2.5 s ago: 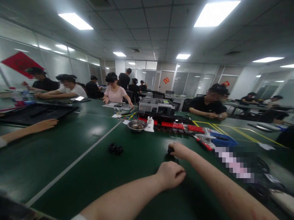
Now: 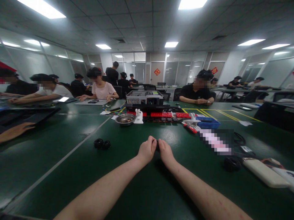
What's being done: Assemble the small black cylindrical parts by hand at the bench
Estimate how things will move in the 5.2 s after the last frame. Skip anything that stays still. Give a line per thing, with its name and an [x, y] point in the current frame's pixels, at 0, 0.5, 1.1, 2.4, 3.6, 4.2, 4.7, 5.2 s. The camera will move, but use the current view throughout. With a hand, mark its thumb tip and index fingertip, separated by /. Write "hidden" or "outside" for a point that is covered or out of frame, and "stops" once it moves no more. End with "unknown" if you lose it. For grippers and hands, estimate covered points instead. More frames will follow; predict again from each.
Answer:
left hand: [150, 139]/[150, 141] [147, 137]/[148, 139] [148, 139]/[148, 143] [154, 149]/[152, 140] [155, 149]/[152, 139] [154, 146]/[152, 140] stops
right hand: [152, 138]/[149, 144] [150, 139]/[151, 136] [150, 140]/[152, 141] [158, 144]/[158, 147] [155, 146]/[155, 151] [155, 148]/[154, 142] [159, 143]/[158, 140] [155, 149]/[154, 141]

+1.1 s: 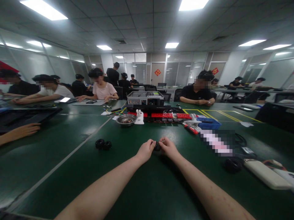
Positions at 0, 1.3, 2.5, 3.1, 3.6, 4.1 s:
left hand: [149, 140]/[149, 144] [156, 150]/[153, 141] [156, 149]/[153, 140] [155, 147]/[153, 141] stops
right hand: [151, 140]/[153, 141] [159, 145]/[159, 147] [156, 147]/[156, 151] [157, 149]/[156, 143] [161, 143]/[160, 140] [156, 150]/[155, 142]

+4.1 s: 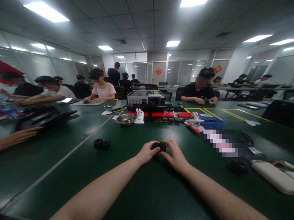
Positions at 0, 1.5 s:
right hand: [156, 150]/[155, 142] [160, 143]/[159, 150]

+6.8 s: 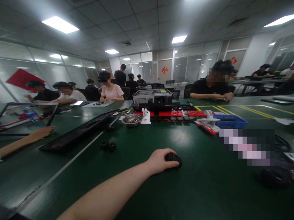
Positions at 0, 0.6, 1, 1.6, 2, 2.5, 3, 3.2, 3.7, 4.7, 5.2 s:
small black cylindrical part: [174, 160] [175, 159] [174, 159] [173, 153] [176, 156] [177, 160] [174, 156] [177, 159] [178, 160] [177, 160] [176, 159]
left hand: [172, 163]/[170, 153] [172, 163]/[170, 154] [171, 164]/[170, 152] [167, 150]/[168, 148] [172, 162]/[170, 149] [174, 166]/[171, 151] [168, 153]/[167, 148] [173, 164]/[171, 150] [172, 158]/[171, 152] [168, 151]/[169, 153] [173, 163]/[170, 150]

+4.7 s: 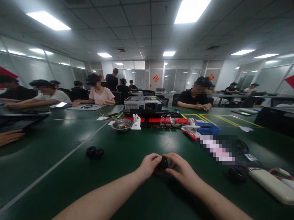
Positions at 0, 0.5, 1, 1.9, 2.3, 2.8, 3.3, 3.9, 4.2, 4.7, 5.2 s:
left hand: [155, 154]/[156, 157] [159, 166]/[157, 154] [159, 163]/[158, 156] [156, 158]/[155, 154] [160, 168]/[157, 154] [160, 167]/[157, 154] [159, 164]/[156, 155] [158, 162]/[157, 157] [160, 163]/[156, 156] [159, 164]/[157, 158] [161, 170]/[158, 155]
right hand: [161, 167]/[157, 154] [160, 160]/[160, 167] [161, 167]/[160, 153] [162, 166]/[159, 164] [164, 156]/[163, 166] [162, 158]/[161, 169] [161, 162]/[159, 157] [161, 168]/[159, 157] [163, 159]/[161, 154] [161, 166]/[159, 158] [166, 154]/[164, 159]

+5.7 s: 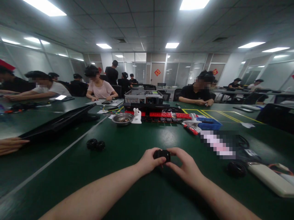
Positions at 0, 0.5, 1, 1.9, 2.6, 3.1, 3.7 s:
left hand: [159, 158]/[158, 153] [161, 164]/[160, 148] [159, 155]/[156, 153] [158, 152]/[157, 152] [161, 164]/[160, 149] [159, 155]/[156, 148] [158, 154]/[157, 150]
right hand: [162, 162]/[160, 151] [164, 151]/[163, 160] [161, 161]/[159, 148] [162, 158]/[160, 149] [164, 148]/[162, 159] [162, 158]/[160, 147] [161, 159]/[159, 154]

